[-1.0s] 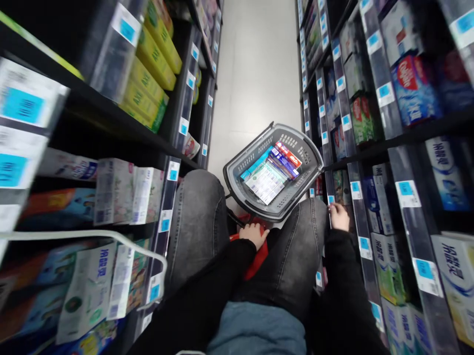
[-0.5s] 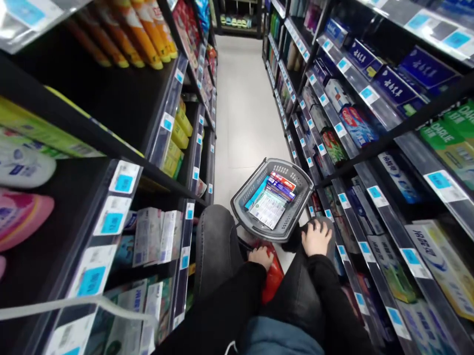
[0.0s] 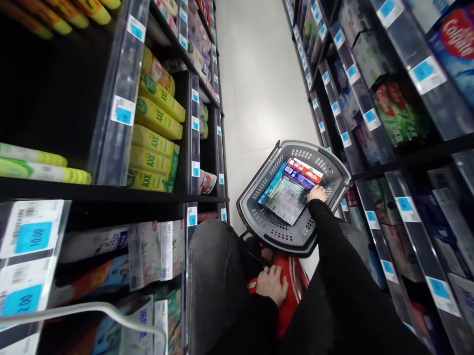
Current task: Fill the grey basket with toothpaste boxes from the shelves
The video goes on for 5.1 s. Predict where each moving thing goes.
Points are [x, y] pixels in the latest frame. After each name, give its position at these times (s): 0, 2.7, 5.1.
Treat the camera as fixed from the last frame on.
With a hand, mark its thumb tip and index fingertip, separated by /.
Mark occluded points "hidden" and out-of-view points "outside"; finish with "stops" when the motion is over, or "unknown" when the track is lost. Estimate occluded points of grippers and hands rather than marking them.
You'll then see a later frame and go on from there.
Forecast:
left hand: [282, 278]/[281, 269] [286, 288]/[283, 274] [285, 283]/[284, 272]

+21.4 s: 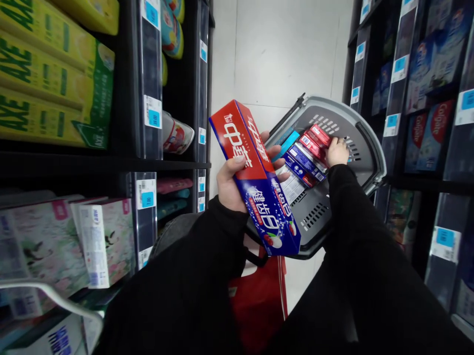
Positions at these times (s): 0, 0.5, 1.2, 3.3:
red and blue Zhonghua toothpaste box: [253, 179] hidden [302, 166] [303, 166]
left hand: [249, 150]/[265, 133] [305, 192]/[288, 167] [279, 210]/[273, 193] [280, 211]/[273, 191]
right hand: [327, 147]/[335, 141] [292, 216]/[292, 192] [312, 175]/[315, 171] [326, 157]/[335, 156]

